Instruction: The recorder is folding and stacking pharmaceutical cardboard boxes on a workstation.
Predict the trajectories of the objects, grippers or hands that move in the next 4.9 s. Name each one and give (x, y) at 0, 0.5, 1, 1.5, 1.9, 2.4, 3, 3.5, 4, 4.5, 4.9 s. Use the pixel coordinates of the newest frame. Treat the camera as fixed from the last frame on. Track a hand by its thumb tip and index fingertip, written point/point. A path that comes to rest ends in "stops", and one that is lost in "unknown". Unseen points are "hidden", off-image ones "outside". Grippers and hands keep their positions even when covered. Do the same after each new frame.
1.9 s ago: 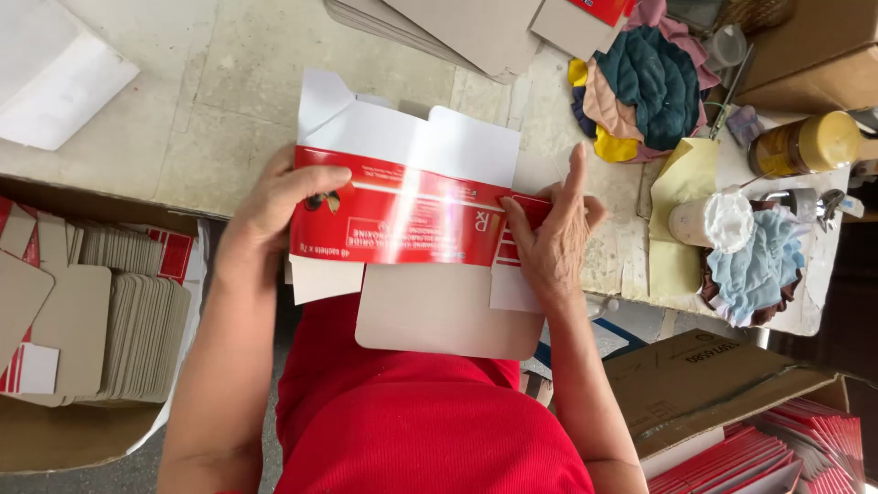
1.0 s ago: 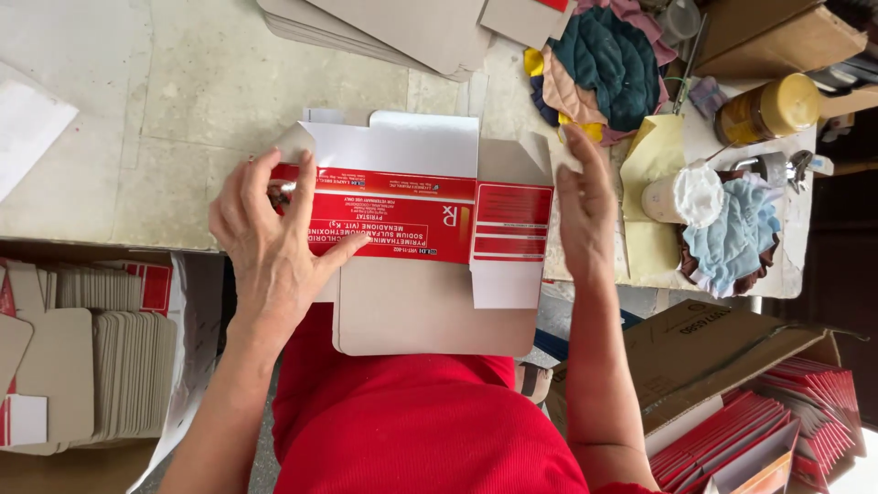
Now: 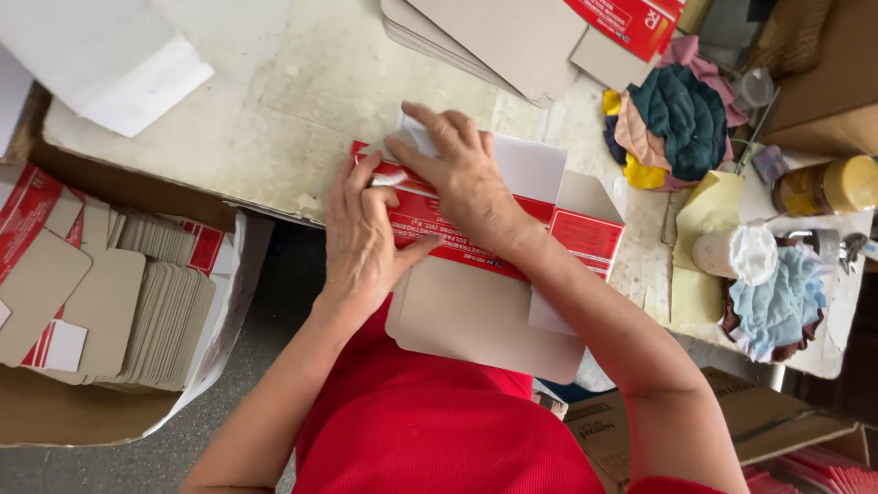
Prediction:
red and white medicine carton: (473, 244) (461, 232) (478, 255) (497, 261) (503, 259) (462, 224) (466, 241) (347, 188) stops
red and white medicine carton: (542, 30) (542, 30) (542, 30) (542, 30) (542, 30) (542, 30) (544, 12) (482, 190) (589, 236) (498, 225) (473, 223)
left hand: (439, 240)/(391, 191) (439, 197)/(486, 135) (493, 169)/(502, 137) (520, 240)/(500, 239) (525, 227)/(508, 207) (447, 166)/(449, 123) (478, 190)/(465, 151) (452, 168)/(448, 122) (445, 159)/(442, 91) (419, 156)/(440, 155) (380, 161)/(375, 111)
right hand: (440, 173)/(389, 137) (566, 203)/(650, 152) (521, 280)/(562, 165) (491, 187)/(472, 80) (589, 181)/(577, 103) (539, 167)/(578, 108) (515, 75)/(519, 14) (602, 197)/(684, 142) (757, 215)/outside (579, 196)/(647, 151) (546, 215)/(621, 178)

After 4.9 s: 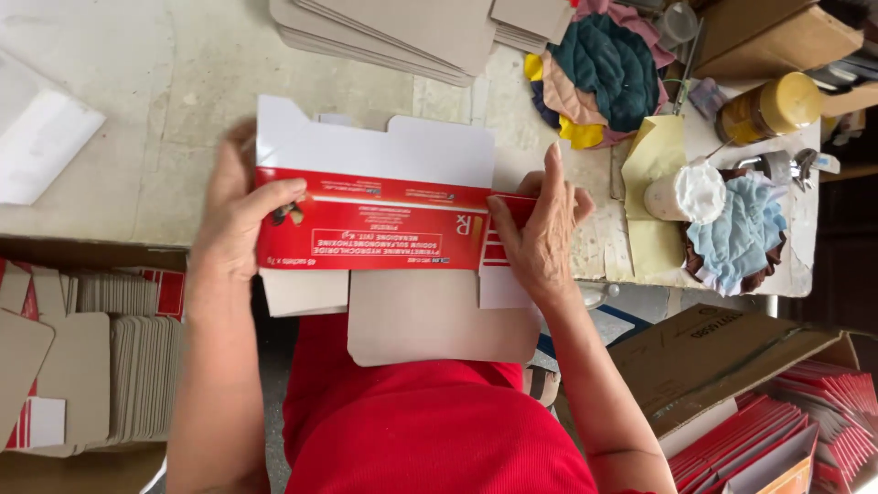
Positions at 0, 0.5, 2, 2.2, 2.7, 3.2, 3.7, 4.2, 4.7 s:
red and white medicine carton: (405, 231) (472, 244) (439, 243) (416, 241) (388, 250) (400, 262) (400, 281) (434, 272) (407, 241)
left hand: (305, 183)/(294, 131) (399, 253)/(335, 173) (391, 244)/(319, 183) (386, 240)/(321, 210) (387, 242)/(316, 200) (419, 127)/(436, 73) (438, 262)/(418, 251) (460, 238)/(437, 232) (373, 191)/(370, 154)
right hand: (496, 201)/(557, 151) (529, 193)/(605, 123) (609, 187)/(612, 175) (476, 174)/(457, 119) (467, 188)/(423, 145) (556, 197)/(681, 170) (461, 219)/(474, 62) (476, 204)/(449, 109) (478, 168)/(480, 113)

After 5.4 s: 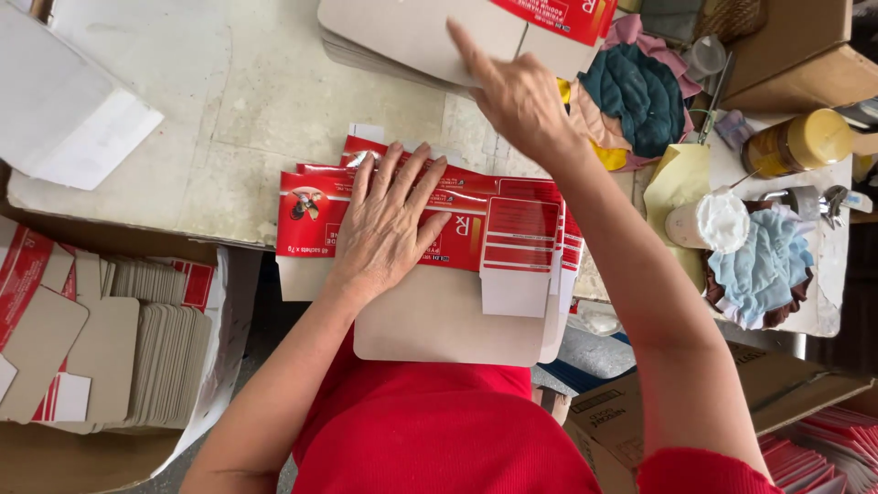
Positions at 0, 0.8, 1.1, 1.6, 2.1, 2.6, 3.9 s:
red and white medicine carton: (432, 247) (305, 217) (305, 217) (305, 217) hidden hidden hidden
red and white medicine carton: (473, 27) (566, 208) (547, 250) (441, 243) (438, 240) (440, 237) (463, 234)
left hand: (449, 215)/(439, 157) (368, 175)/(351, 120) (419, 191)/(398, 130) (304, 173)/(351, 154) (346, 200)/(299, 125) (358, 188)/(319, 106) (438, 247)/(376, 173)
right hand: (469, 93)/(467, 19) (757, 200)/outside (698, 210)/(839, 142) (551, 198)/(610, 138) (522, 209)/(596, 160) (520, 215)/(591, 162) outside

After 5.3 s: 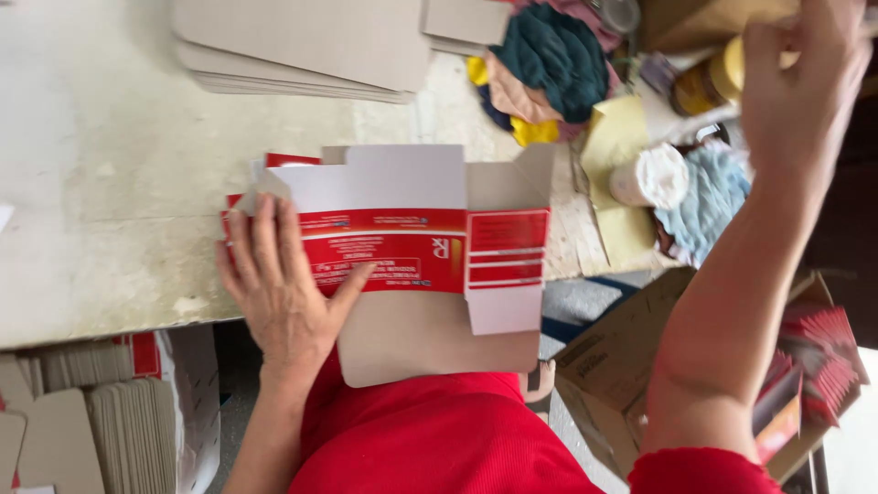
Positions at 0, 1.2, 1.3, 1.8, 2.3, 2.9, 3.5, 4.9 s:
red and white medicine carton: (405, 261) (405, 268) (401, 266) (375, 284) (360, 316) (378, 328) (405, 340) (358, 280)
red and white medicine carton: (343, 30) (343, 30) (343, 30) (343, 30) (343, 30) (343, 30) (343, 30) (322, 24)
left hand: (376, 267)/(281, 205) (365, 272)/(276, 212) (365, 270)/(272, 214) (359, 270)/(278, 254) (346, 255)/(364, 199) (404, 328)/(384, 301) (422, 302)/(398, 293) (377, 245)/(353, 181)

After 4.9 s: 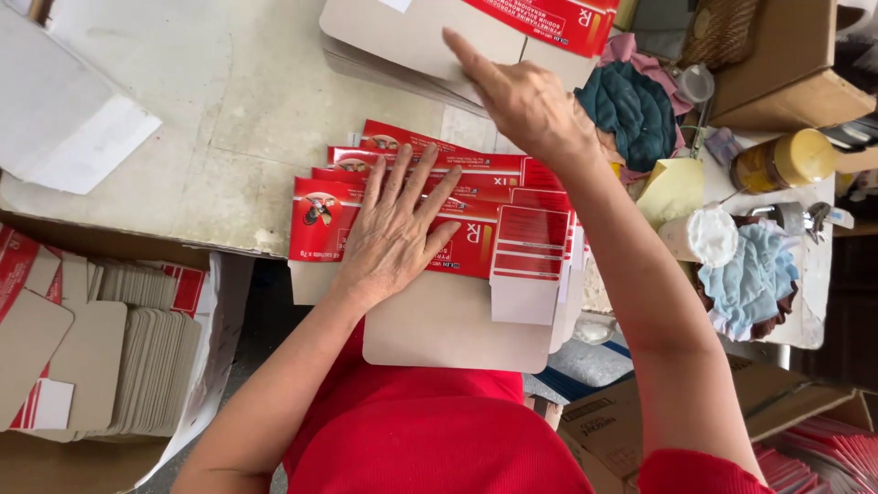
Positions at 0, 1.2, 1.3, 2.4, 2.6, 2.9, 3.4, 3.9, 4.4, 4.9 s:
red and white medicine carton: (439, 254) (315, 241) stops
red and white medicine carton: (473, 30) (527, 270) (466, 256) (473, 256) (476, 252) (484, 249) (472, 254) (470, 260) (455, 255) (441, 265)
left hand: (460, 229)/(455, 167) (378, 202)/(378, 158) (353, 200)/(368, 162) (427, 248)/(362, 173) (424, 250)/(353, 176) (432, 249)/(358, 180) (429, 249)/(369, 183) (429, 250)/(368, 180) (427, 247)/(359, 188) (425, 249)/(363, 220)
right hand: (474, 94)/(466, 19) (642, 216)/(710, 152) (593, 210)/(648, 150) (555, 224)/(657, 175) (572, 213)/(669, 172) (591, 218)/(667, 173) (743, 279)/(761, 226) (616, 222)/(610, 200) (642, 209)/(662, 182) (411, 191)/(362, 172)

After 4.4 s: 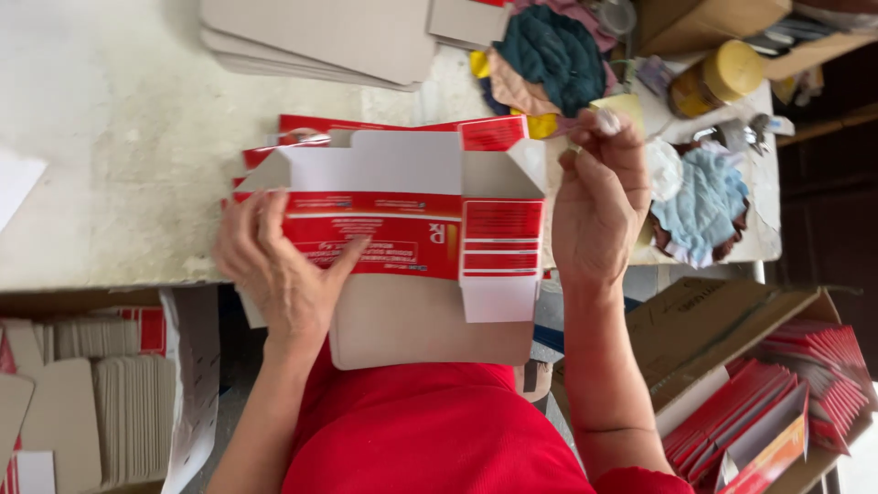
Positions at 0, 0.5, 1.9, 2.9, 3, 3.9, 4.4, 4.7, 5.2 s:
red and white medicine carton: (398, 244) (377, 259) (396, 297) (373, 260) (375, 261) (359, 270) (203, 248) stops
red and white medicine carton: (357, 30) (357, 30) (357, 30) (357, 30) (357, 30) (321, 66) (414, 222) (481, 243) (370, 248)
left hand: (371, 241)/(280, 194) (369, 244)/(292, 227) (436, 289)/(404, 282) (328, 203)/(322, 156) (343, 205)/(357, 144) (384, 216)/(362, 153) (345, 224)/(295, 151) (284, 186)/(242, 127) (199, 198)/(255, 155)
right hand: (572, 164)/(584, 133) (337, 187)/(276, 176) (431, 214)/(412, 65) (458, 187)/(441, 139) (457, 185)/(441, 135) (428, 160)/(379, 64) (573, 146)/(646, 66) (661, 191)/(763, 92) (459, 205)/(514, 108)

